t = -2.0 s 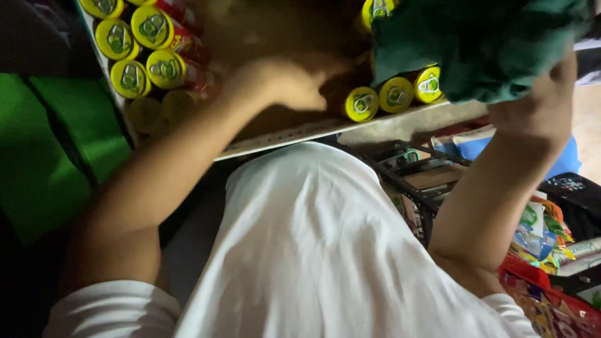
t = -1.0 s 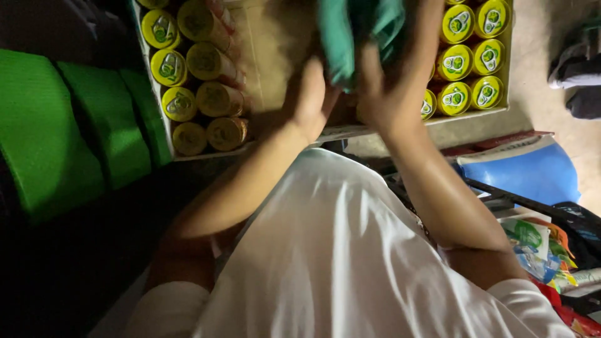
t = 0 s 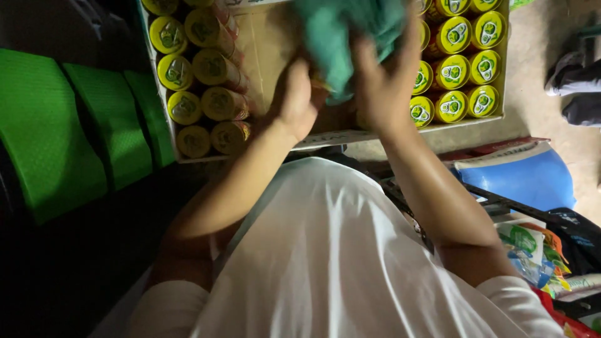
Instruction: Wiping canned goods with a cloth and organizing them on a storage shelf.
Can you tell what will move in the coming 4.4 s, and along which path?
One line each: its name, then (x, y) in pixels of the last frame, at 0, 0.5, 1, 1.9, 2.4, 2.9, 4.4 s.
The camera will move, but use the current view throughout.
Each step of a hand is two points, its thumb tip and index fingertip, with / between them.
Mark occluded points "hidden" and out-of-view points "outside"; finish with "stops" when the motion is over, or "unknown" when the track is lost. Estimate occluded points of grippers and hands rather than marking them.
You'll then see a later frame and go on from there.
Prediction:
green cloth: (346, 39) (365, 38) (322, 50) (328, 49) (355, 37) (343, 47) (330, 62)
red and yellow sardine can: (319, 75) (323, 64) (321, 34) (320, 53) (319, 64) (303, 23) hidden
left hand: (306, 47)/(327, 26) (303, 44)/(324, 25) (291, 39)/(316, 24) (289, 43)/(313, 26) (298, 44)/(318, 25) (302, 38)/(310, 22) (323, 58)/(326, 18)
right hand: (357, 49)/(396, 6) (359, 40)/(395, 7) (332, 77)/(369, 29) (333, 59)/(362, 9) (349, 37)/outside (348, 72)/(356, 36) (337, 85)/(340, 64)

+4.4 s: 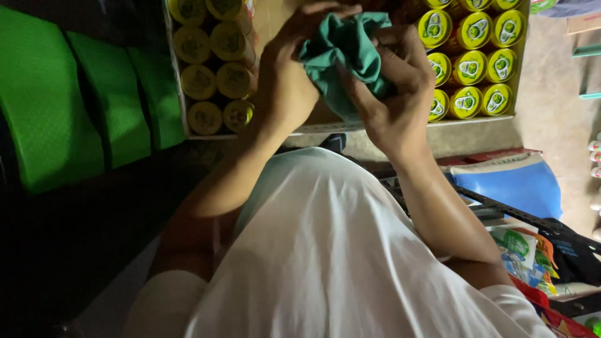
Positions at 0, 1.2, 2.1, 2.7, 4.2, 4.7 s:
green cloth: (346, 58) (350, 62) (368, 49) (327, 93) stops
red and yellow sardine can: hidden hidden (311, 30) (329, 37) hidden hidden
left hand: (337, 53)/(346, 12) (326, 62)/(348, 12) (327, 53)/outside (318, 32)/(327, 0) unknown
right hand: (350, 82)/(355, 61) (359, 84)/(366, 63) (358, 89)/(386, 35) (339, 70)/(355, 29) outside outside

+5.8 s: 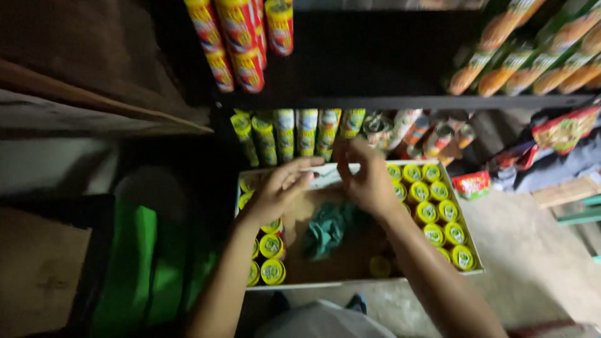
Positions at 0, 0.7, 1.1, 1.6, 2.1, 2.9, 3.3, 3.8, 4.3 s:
green cloth: (333, 230) (327, 219) (389, 190) (424, 188) (359, 177) (334, 184) (343, 186) (351, 185) (347, 194)
red and yellow sardine can: (379, 267) (379, 267) (379, 267) (351, 232) (344, 201) (332, 201) (333, 205) (336, 204) hidden
left hand: (310, 173)/(319, 157) (314, 237)/(319, 235) (368, 236)/(358, 239) (349, 234)/(357, 205) (327, 193)/(331, 184) (314, 183)/(316, 173) (317, 185)/(323, 176) (318, 192)/(322, 178) (327, 188)/(332, 177)
right hand: (338, 160)/(338, 148) (331, 227)/(326, 209) (410, 185)/(410, 171) (432, 193)/(423, 184) (356, 195)/(375, 170) (338, 203)/(345, 173) (344, 205)/(348, 178) (343, 199)/(352, 175) (347, 207)/(363, 180)

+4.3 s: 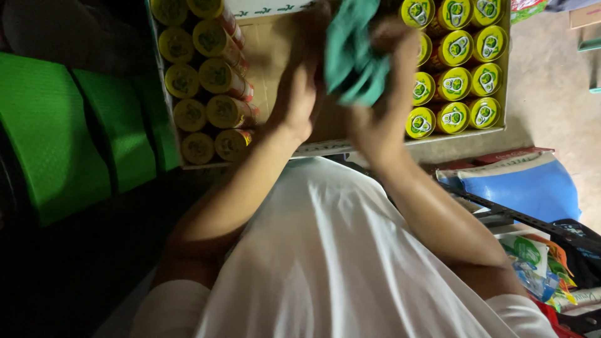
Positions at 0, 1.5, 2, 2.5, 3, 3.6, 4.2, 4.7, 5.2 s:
green cloth: (357, 54) (397, 42) (359, 72) (365, 83) (364, 85) (362, 83) (303, 67) stops
red and yellow sardine can: hidden (340, 59) (324, 31) (320, 38) (321, 84) (306, 49) (260, 41) outside hidden
left hand: (319, 35)/(327, 11) (320, 43)/(337, 24) (302, 39)/(321, 26) (313, 44)/(313, 27) (337, 91)/(336, 44) (306, 79)/(308, 21) (279, 79)/(262, 16) outside outside
right hand: (350, 75)/(388, 24) (372, 47)/(378, 28) (360, 83)/(360, 47) (359, 90)/(368, 69) (379, 115)/(386, 90) (364, 106)/(369, 75) (261, 96)/(271, 44) outside outside

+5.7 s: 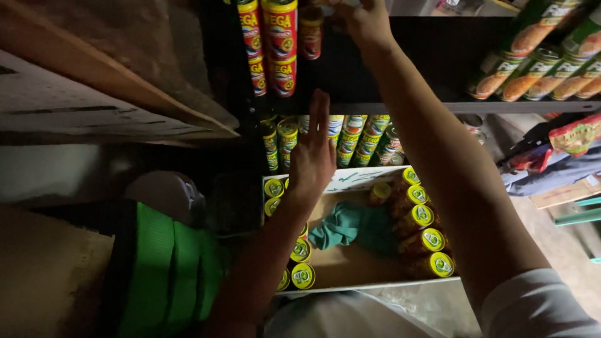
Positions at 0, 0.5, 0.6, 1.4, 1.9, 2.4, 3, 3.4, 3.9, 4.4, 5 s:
green cloth: (352, 228) (352, 228) (352, 228) (352, 228) (352, 228) (352, 228) (352, 228) (352, 228) (352, 228) (432, 224) (494, 215)
red and yellow sardine can: (354, 14) outside outside outside outside outside outside hidden hidden hidden hidden
left hand: (330, 141)/(321, 98) (330, 141)/(324, 94) (331, 144)/(325, 95) (325, 148)/(329, 93) (330, 146)/(325, 94) (332, 142)/(325, 90) (331, 141)/(327, 90) (329, 136)/(327, 86) (326, 148)/(316, 112) (367, 167)/(355, 148) (360, 208)/(363, 190)
right hand: (334, 3)/outside (327, 3)/outside (328, 4)/outside (342, 2)/outside (314, 0)/outside (312, 10)/outside (336, 7)/outside (387, 93)/(394, 74) (339, 241)/(332, 206) (430, 237)/(434, 209) (532, 197)/(502, 193)

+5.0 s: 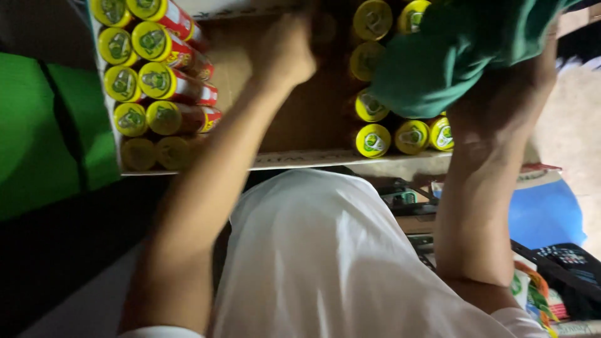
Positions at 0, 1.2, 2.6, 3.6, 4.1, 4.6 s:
green cloth: (460, 54) (313, 14) (331, 89) (384, 79) (391, 58) (389, 97)
red and yellow sardine can: (322, 30) (322, 70) (324, 41) (338, 106) (335, 93) (330, 58)
left hand: (303, 48)/(308, 17) (299, 39)/(330, 25) (296, 44)/(326, 37) (313, 80)/(339, 65) (308, 73)/(336, 60) (315, 67)/(337, 56)
right hand: (557, 22)/(505, 12) (317, 42)/(339, 19) (331, 75)/(351, 57) (355, 93)/(372, 75) (358, 81)/(379, 67) (379, 109)/(396, 78)

